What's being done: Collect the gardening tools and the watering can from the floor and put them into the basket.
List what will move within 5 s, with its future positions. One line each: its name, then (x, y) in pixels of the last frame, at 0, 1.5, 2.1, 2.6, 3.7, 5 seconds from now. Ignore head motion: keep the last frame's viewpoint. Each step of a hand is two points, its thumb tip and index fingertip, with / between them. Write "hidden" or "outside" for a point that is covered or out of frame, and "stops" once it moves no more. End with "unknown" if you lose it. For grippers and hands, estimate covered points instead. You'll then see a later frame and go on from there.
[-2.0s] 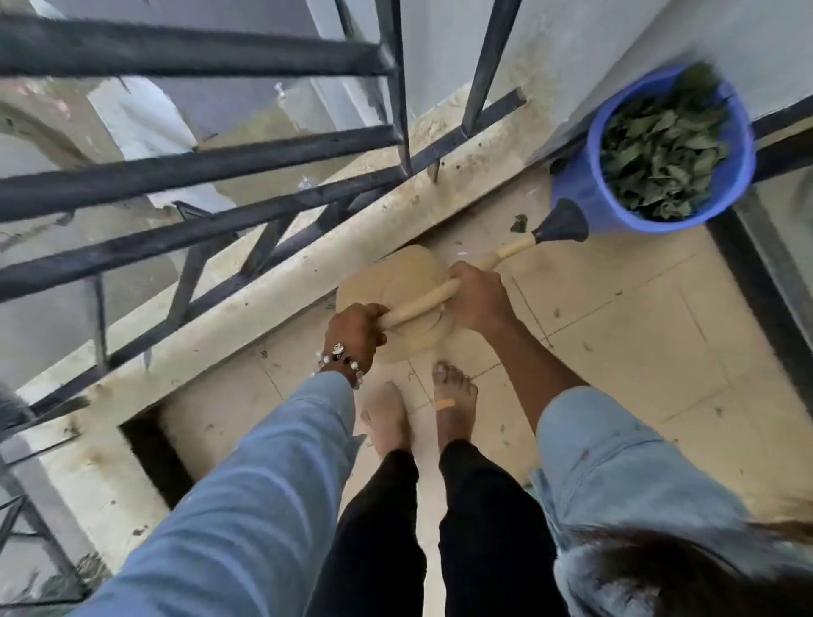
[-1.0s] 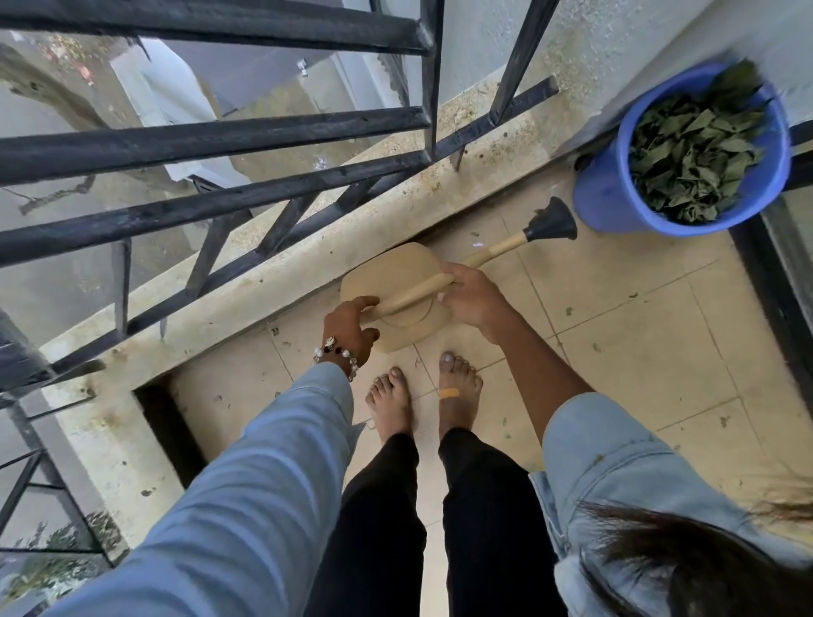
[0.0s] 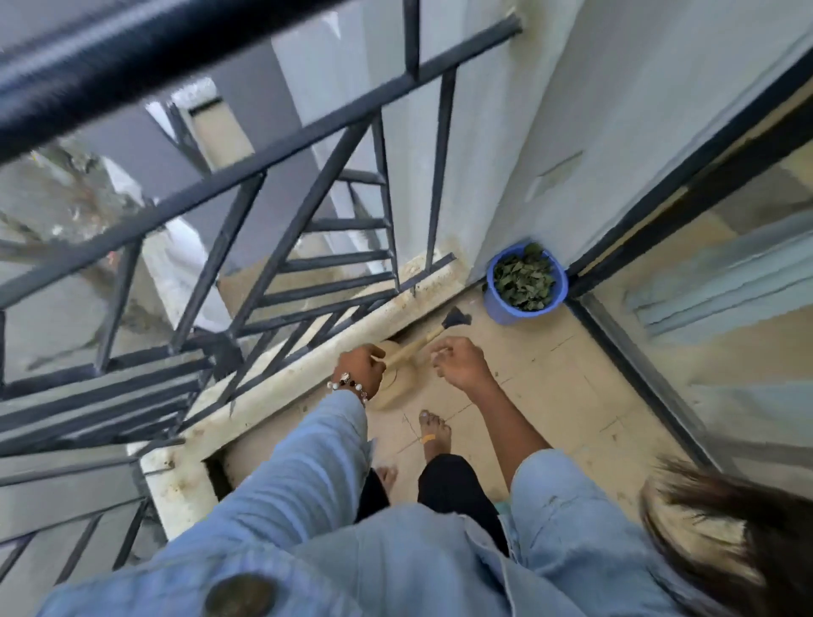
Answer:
orange pump sprayer: hidden outside outside outside outside (289, 466)
left hand: (380, 364)/(384, 356) outside outside outside outside (260, 506)/(256, 476)
right hand: (438, 358)/(429, 355) outside outside outside outside (308, 457)/(291, 454)

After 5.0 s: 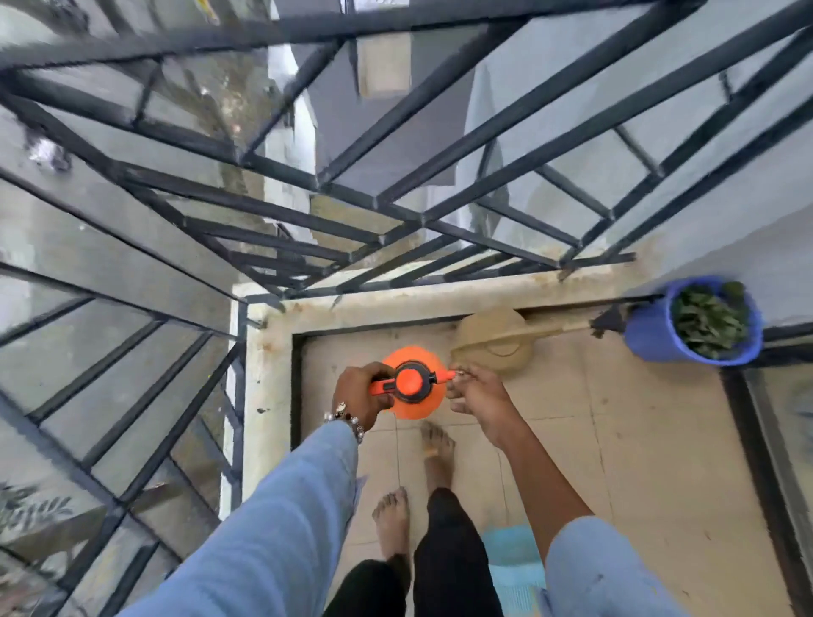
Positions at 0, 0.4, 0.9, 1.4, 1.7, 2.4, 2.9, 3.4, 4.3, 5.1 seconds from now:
orange pump sprayer: (413, 382) (409, 349) (410, 340) stops
light blue plastic basket: (513, 565) (513, 565) (513, 565) (513, 565) (513, 565) (513, 565) (513, 565) (524, 568) (363, 548) (318, 527)
left hand: (390, 405)/(393, 374) (395, 360)/(397, 338) (394, 349)/(395, 326) (385, 387)/(385, 366) (402, 478)/(403, 466) outside outside (472, 600)/(459, 596) (338, 605)/(339, 592) (325, 575)/(316, 574)
right hand: (460, 382)/(446, 370) (438, 347)/(432, 335) (433, 338)/(431, 325) (446, 378)/(443, 362) (489, 503)/(485, 484) outside outside (561, 556)/(561, 556) (407, 532)/(385, 509) (346, 505)/(333, 477)

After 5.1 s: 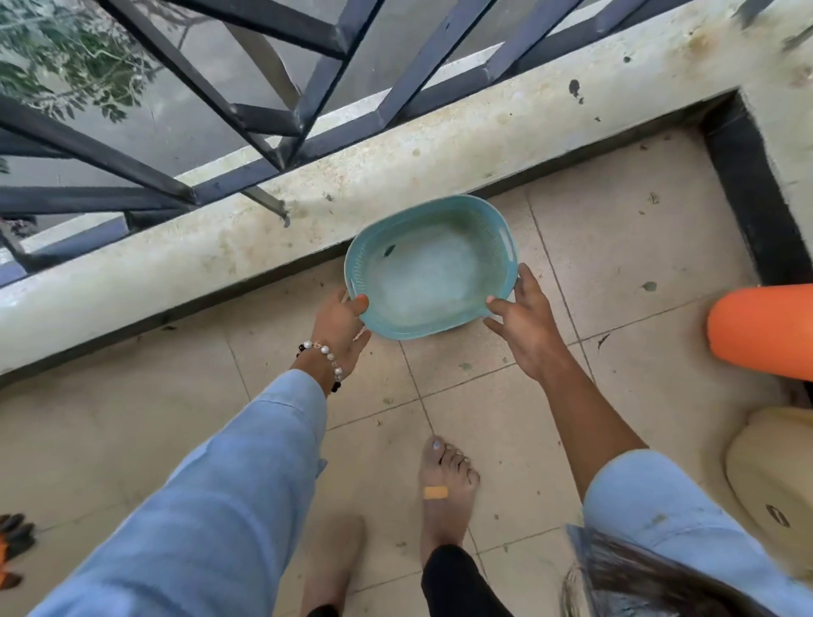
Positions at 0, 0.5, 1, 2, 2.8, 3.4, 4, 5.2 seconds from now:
left hand: (367, 306)/(357, 288) (279, 526)/(273, 462) unknown
right hand: (486, 305)/(514, 265) (481, 469)/(459, 401) unknown

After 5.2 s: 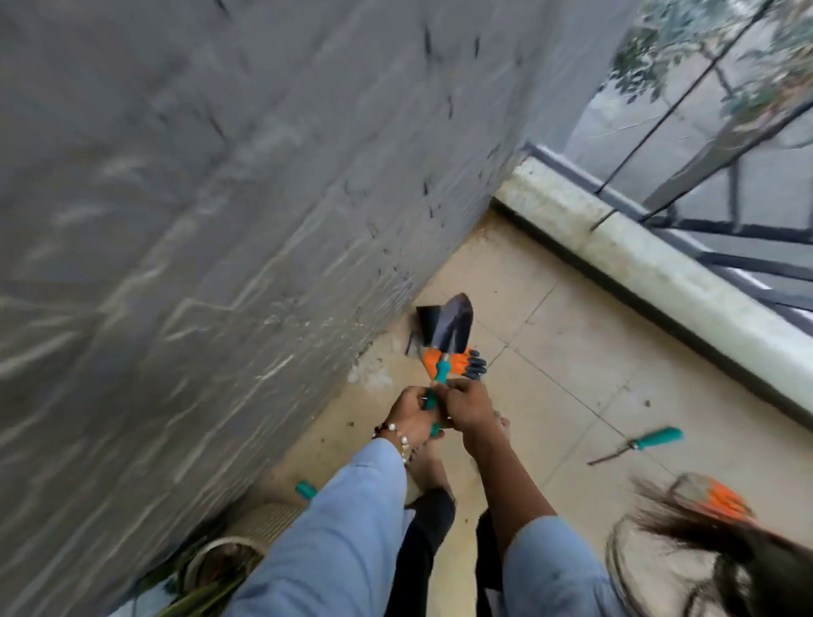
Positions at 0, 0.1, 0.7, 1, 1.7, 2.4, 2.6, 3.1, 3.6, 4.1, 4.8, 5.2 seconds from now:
teal-handled trowel: (446, 354) (468, 359) outside outside outside hidden hidden hidden outside outside outside outside
left hand: (443, 407)/(441, 399) (464, 420)/(458, 409) outside outside outside unknown
right hand: (432, 383)/(432, 397) (459, 396)/(460, 409) outside outside outside unknown

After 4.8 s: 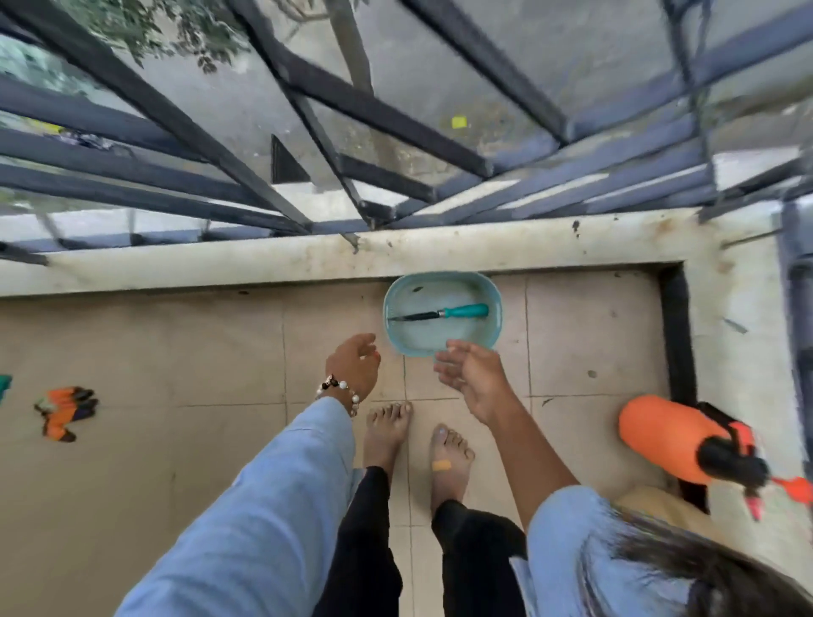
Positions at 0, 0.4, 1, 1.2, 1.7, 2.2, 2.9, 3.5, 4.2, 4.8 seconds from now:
teal-handled weeder: (4, 385) (4, 385) (4, 385) (4, 385) (4, 385) (4, 385) (4, 385) outside outside outside
left hand: (370, 354)/(373, 338) (237, 541)/(261, 506) outside outside outside outside outside outside outside outside
right hand: (453, 358)/(446, 345) (374, 485)/(343, 491) outside outside outside outside outside outside outside outside

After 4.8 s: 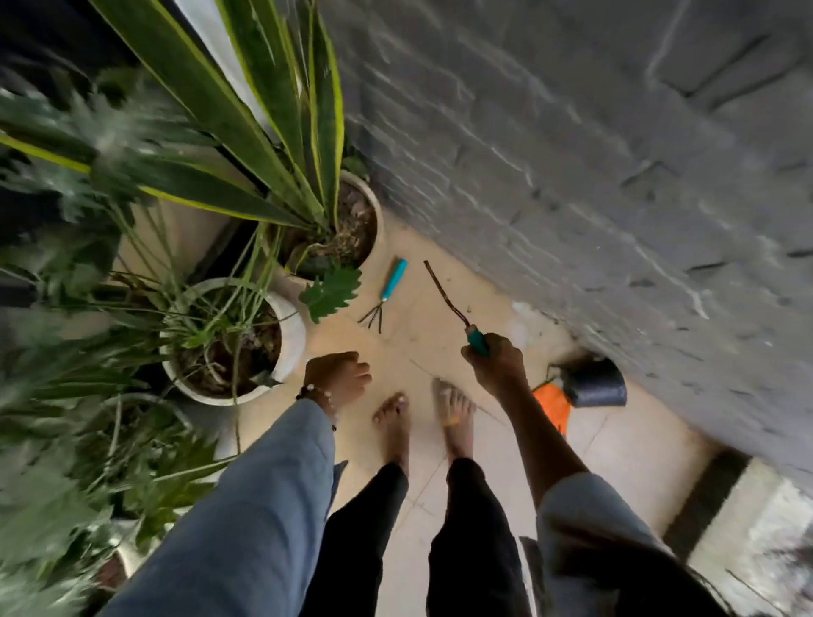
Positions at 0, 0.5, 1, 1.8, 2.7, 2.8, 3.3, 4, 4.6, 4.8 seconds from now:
teal-handled weeder: (471, 331) (458, 294) (454, 301) outside outside outside outside outside outside outside
teal-handled three-prong hand rake: (386, 293) (388, 313) (390, 335) (263, 562) outside outside outside outside outside outside
right hand: (467, 345)/(477, 352) (450, 304)/(458, 311) (446, 311)/(453, 317) outside outside outside outside outside outside outside

